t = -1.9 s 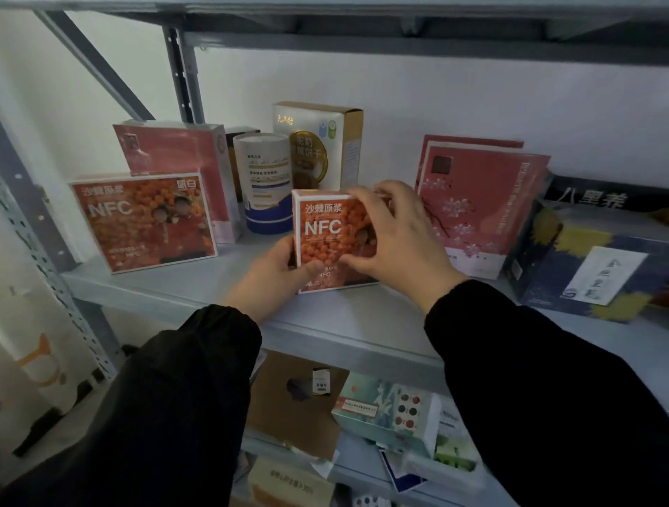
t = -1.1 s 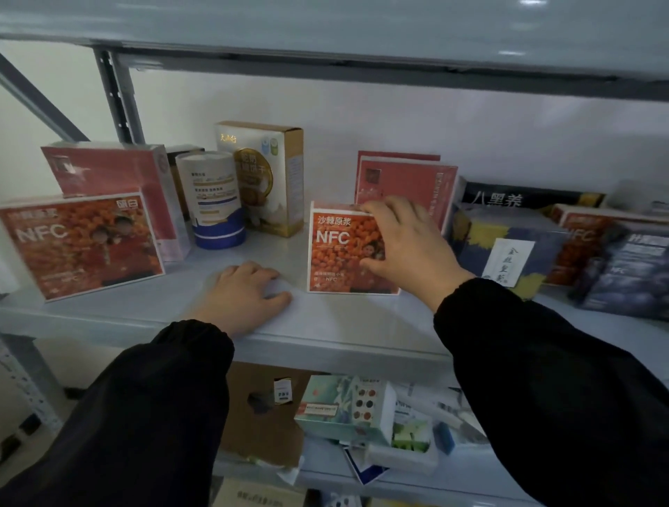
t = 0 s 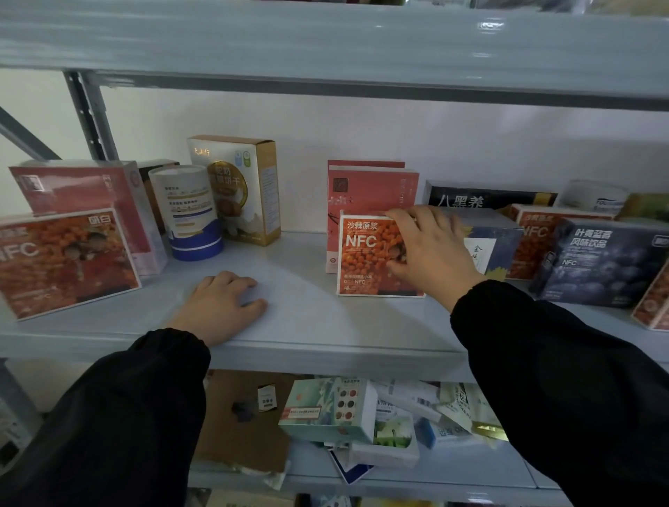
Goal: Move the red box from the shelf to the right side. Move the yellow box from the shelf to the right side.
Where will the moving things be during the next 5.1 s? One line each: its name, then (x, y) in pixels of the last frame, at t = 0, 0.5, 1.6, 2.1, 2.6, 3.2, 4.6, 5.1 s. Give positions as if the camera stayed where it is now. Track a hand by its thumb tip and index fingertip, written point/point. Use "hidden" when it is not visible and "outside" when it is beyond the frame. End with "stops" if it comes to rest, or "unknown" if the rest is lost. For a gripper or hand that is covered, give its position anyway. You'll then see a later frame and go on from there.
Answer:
white and gold biscuit box: (236, 189) (236, 189) (235, 184) (234, 183) (241, 190) (234, 209) (234, 222) (242, 220)
left hand: (265, 298)/(255, 280) (269, 298)/(263, 274) (235, 292)/(225, 273) (234, 291)/(224, 271) (235, 292)/(224, 271) (238, 244)/(222, 225) (183, 246)/(217, 247) (211, 251)/(208, 250)
right hand: (392, 266)/(392, 218) (355, 280)/(350, 226) (245, 236)/(268, 221) (235, 227)/(280, 206) (243, 245)/(279, 227) (245, 272)/(281, 245) (272, 249)/(275, 239) (270, 244)/(296, 224)

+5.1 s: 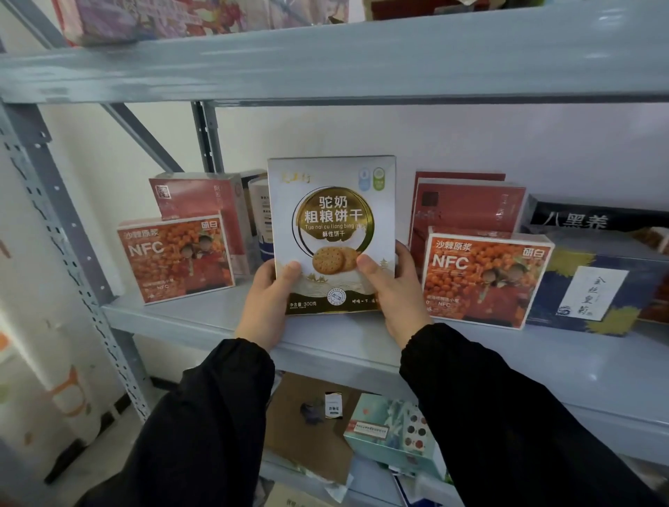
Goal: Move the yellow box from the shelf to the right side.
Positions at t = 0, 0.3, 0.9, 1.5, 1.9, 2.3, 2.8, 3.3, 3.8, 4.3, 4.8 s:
white and gold biscuit box: (332, 234) (333, 233) (321, 224) (329, 241) (329, 234) (333, 236) (352, 236) (341, 219) (327, 202) stops
left hand: (299, 261)/(295, 258) (302, 262)/(296, 256) (297, 256)/(294, 243) (275, 254)/(304, 260) (265, 253)/(295, 256) (294, 269)/(297, 261) (335, 308)/(334, 302) (325, 303)/(321, 283) (322, 302)/(320, 280) (321, 299)/(318, 278) (318, 299)/(317, 280)
right hand: (355, 258)/(380, 237) (355, 259)/(382, 236) (359, 250)/(339, 251) (334, 279)/(374, 239) (355, 262)/(373, 258) (348, 269)/(379, 243) (345, 281)/(400, 248) (341, 263)/(390, 232) (342, 247)/(367, 233) (370, 242)/(365, 240) (373, 245)/(380, 236)

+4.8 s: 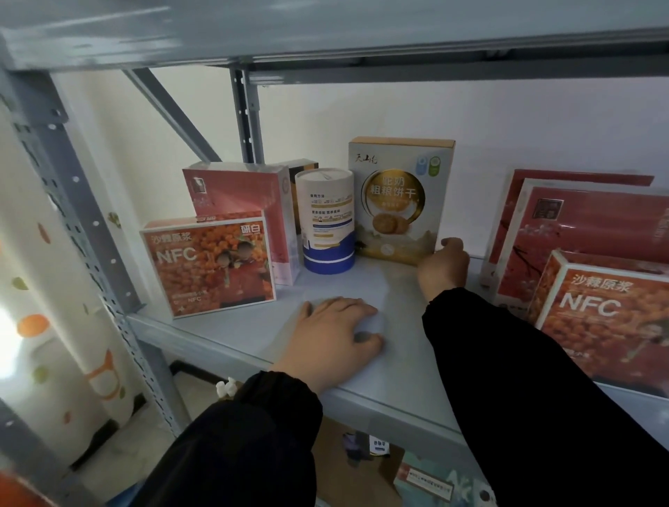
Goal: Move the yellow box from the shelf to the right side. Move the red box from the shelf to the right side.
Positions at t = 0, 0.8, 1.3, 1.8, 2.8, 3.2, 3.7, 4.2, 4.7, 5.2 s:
orange-red NFC juice box: (211, 264) (211, 264) (219, 267) (296, 282) (346, 255) (361, 264) (349, 284) (358, 264) stops
left hand: (379, 329)/(376, 301) (233, 277)/(218, 264) (202, 277)/(191, 275) (248, 290)/(249, 284) (336, 277)/(320, 259) (345, 283)/(342, 257) (311, 261)/(333, 269) (296, 261)/(323, 255) (313, 269)/(323, 264) (314, 270)/(324, 264)
right hand: (440, 257)/(447, 246) (300, 334)/(296, 304) (303, 332)/(297, 308) (323, 277)/(326, 256) (395, 252)/(371, 243) (364, 277)/(357, 251) (355, 296)/(375, 255) (386, 253)/(394, 246) (391, 249)/(400, 239) (392, 257)/(399, 248)

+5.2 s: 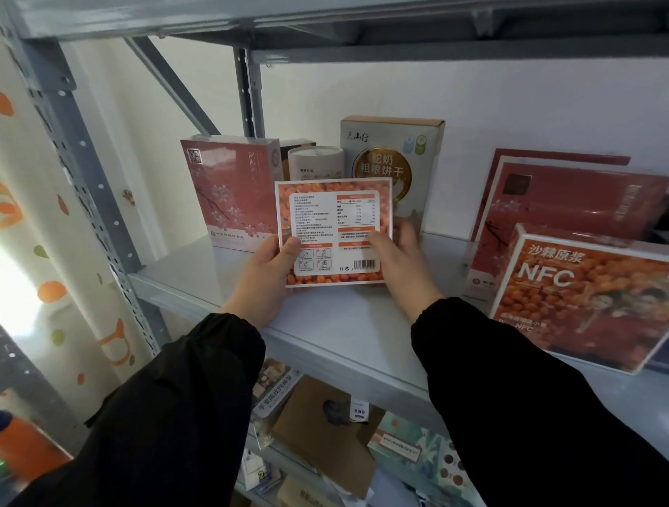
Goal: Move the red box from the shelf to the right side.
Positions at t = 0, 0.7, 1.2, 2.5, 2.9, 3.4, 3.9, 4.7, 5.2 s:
orange-red NFC juice box: (336, 232) (317, 223) (322, 226) (358, 246) (367, 263) (475, 306) (654, 335) outside outside
left hand: (295, 237)/(306, 233) (305, 246)/(301, 233) (307, 242)/(312, 233) (317, 254)/(327, 249) (315, 259)/(330, 272) (370, 311)/(362, 279) (485, 393)/(467, 334) (654, 506)/(592, 395) (652, 506)/(593, 394)
right hand: (369, 228)/(377, 219) (349, 225)/(334, 227) (344, 245)/(335, 225) (359, 260)/(419, 192) (386, 301)/(408, 262) (536, 365)/(559, 309) outside outside outside

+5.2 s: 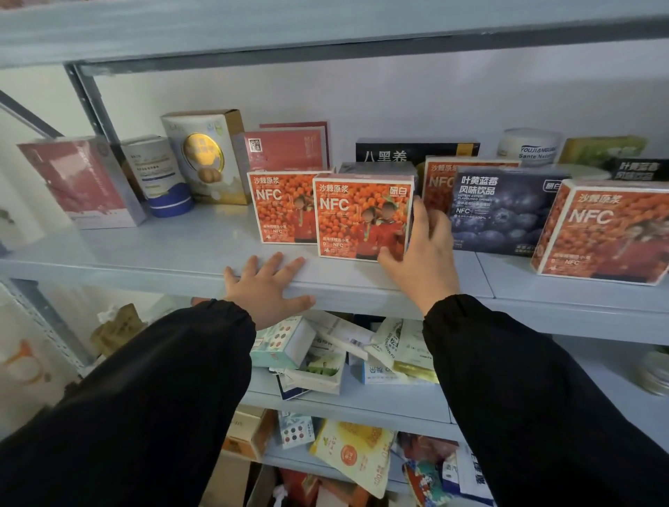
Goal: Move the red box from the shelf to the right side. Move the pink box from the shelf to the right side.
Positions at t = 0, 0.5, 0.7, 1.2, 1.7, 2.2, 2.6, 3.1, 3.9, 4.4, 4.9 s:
orange-red NFC juice box: (363, 217) (369, 238) stops
pink blossom box: (83, 183) (83, 183) (83, 183) (83, 183) (83, 183) (83, 182) (86, 183) (83, 191) (135, 181) (125, 175) (138, 189)
left hand: (312, 295)/(300, 255) (253, 289)/(258, 261) (209, 283)/(214, 260) (140, 257)/(135, 242) (93, 238)/(69, 234) (95, 205)/(65, 202) (89, 201)/(82, 211) (84, 221)/(85, 210) (118, 198)/(130, 203) (125, 203)/(127, 197) (144, 216)/(148, 199)
right hand: (383, 249)/(420, 201) (347, 253)/(347, 219) (256, 296)/(250, 257) (169, 263)/(178, 246) (137, 242)/(160, 225) (154, 225)/(178, 212) (162, 220)/(177, 213) (133, 212)/(159, 202) (163, 197)/(181, 190) (162, 188)/(156, 188) (130, 197)/(148, 190)

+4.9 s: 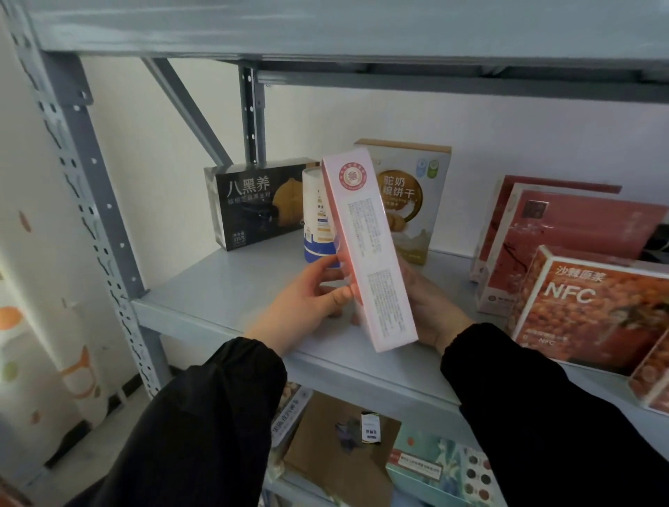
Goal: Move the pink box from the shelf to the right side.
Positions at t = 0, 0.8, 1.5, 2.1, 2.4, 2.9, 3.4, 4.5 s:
pink blossom box: (366, 249) (357, 243) (343, 243) (344, 222) (344, 221) (355, 239) (373, 247) (407, 226)
left hand: (356, 285)/(346, 254) (343, 288)/(351, 288) (321, 261)/(325, 261) (335, 263)/(321, 250) (341, 273)/(335, 252) (340, 293)/(351, 270) (318, 254)/(336, 253) (344, 252)/(302, 212)
right hand: (369, 266)/(353, 243) (375, 271)/(371, 249) (380, 253)/(378, 250) (397, 238)/(374, 238) (374, 263)/(362, 241) (366, 277)/(375, 239) (374, 266)/(394, 240) (425, 254)/(450, 229)

